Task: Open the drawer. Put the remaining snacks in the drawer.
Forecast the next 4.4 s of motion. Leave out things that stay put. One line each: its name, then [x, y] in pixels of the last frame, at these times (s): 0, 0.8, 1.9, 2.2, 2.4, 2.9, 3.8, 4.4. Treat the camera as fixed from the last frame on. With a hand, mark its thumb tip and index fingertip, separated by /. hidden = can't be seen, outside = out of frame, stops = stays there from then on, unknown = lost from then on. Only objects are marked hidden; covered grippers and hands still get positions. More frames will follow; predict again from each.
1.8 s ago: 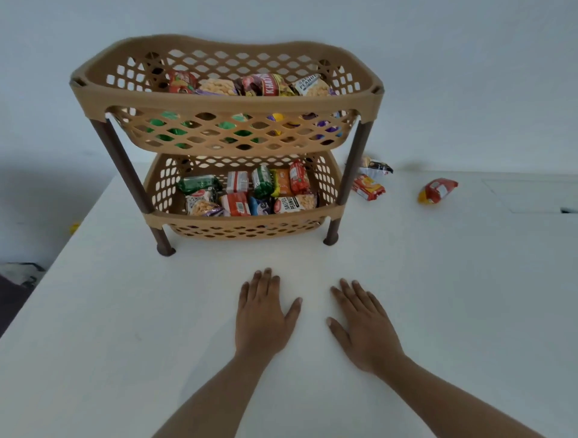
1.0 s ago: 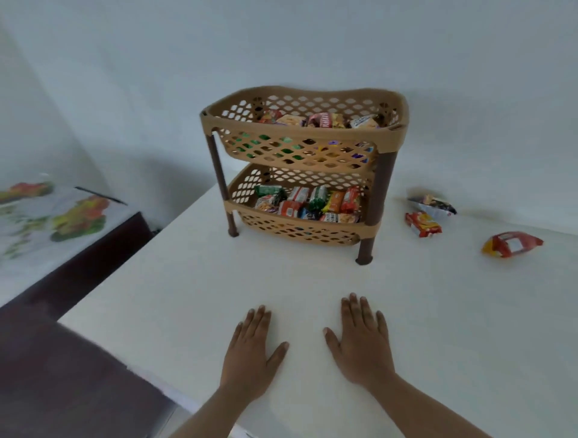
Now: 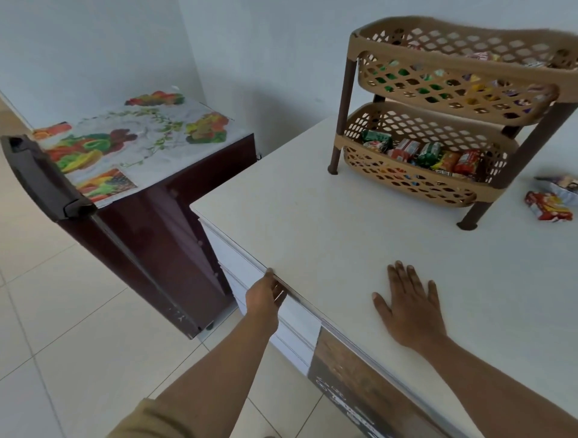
white drawer: [253, 266] [249, 279] [210, 312] stops
left hand: [275, 272]/[281, 274] [271, 266]/[273, 285] [237, 324]/[203, 295] [245, 330]/[219, 300] [252, 334]/[225, 300] [320, 310]/[302, 267] [508, 289]/[489, 247] [577, 244]/[554, 214]
right hand: [378, 292]/[395, 264] [378, 293]/[394, 264] [332, 295]/[330, 270] [332, 295]/[330, 271] [333, 295]/[331, 270] [391, 324]/[394, 302] [566, 309]/[571, 287] outside

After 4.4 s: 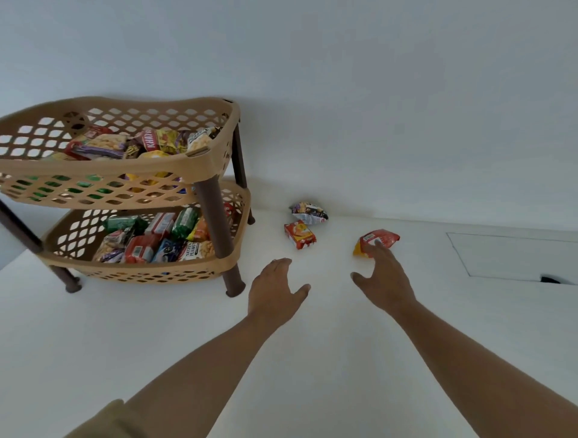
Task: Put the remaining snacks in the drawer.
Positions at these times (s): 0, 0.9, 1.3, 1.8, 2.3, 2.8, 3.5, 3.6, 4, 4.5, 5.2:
yellow and red biscuit packet: [300, 234] [300, 235] [297, 248] [254, 342] outside outside outside outside outside outside hidden
red snack packet with yellow end: [377, 241] [367, 253] [356, 263] [325, 313] outside outside outside outside outside outside outside
left hand: [308, 280]/[288, 254] [308, 246]/[292, 229] [308, 263]/[285, 238] [268, 370]/[238, 306] outside outside outside outside outside outside outside
right hand: [353, 274]/[367, 244] [356, 266]/[361, 243] [354, 279]/[362, 254] [322, 335]/[333, 308] outside outside outside outside outside outside outside

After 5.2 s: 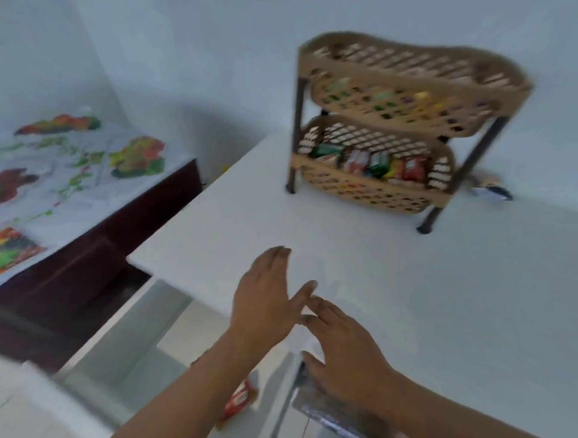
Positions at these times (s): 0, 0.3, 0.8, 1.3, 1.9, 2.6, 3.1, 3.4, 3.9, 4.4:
salted peanuts packet: [490, 189] [490, 189] [490, 189] [490, 189] [495, 193] [464, 250] [235, 337] [190, 343] [178, 339] [176, 334]
left hand: [313, 278]/[290, 248] [435, 261]/[399, 230] [482, 262]/[455, 231] [493, 247]/[465, 224] [494, 238]/[464, 222] [437, 261]/[433, 258] [207, 355]/[210, 357] [182, 354]/[179, 360] [175, 357]/[170, 359] [166, 346]/[153, 359]
right hand: [299, 349]/[293, 314] [432, 296]/[431, 265] [501, 253]/[504, 229] [495, 214]/[506, 196] [501, 211]/[512, 190] [478, 251]/[470, 245] [346, 264]/[350, 245] [341, 266]/[349, 244] [340, 268]/[349, 244] [348, 267]/[346, 248]

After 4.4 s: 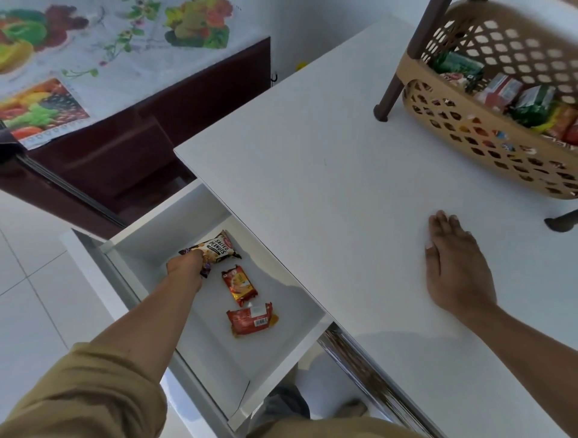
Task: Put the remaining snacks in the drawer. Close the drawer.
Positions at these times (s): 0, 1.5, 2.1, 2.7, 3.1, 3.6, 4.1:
white drawer: [206, 303] [223, 317] [236, 295] [249, 273] [259, 276] stops
salted peanuts packet: [211, 251] outside outside outside hidden hidden hidden
left hand: [203, 250]/[191, 256] [144, 335]/[152, 342] [186, 296]/[189, 306] [223, 263]/[227, 273] [220, 228]/[250, 256] [202, 220]/[264, 245] [203, 220]/[265, 242]

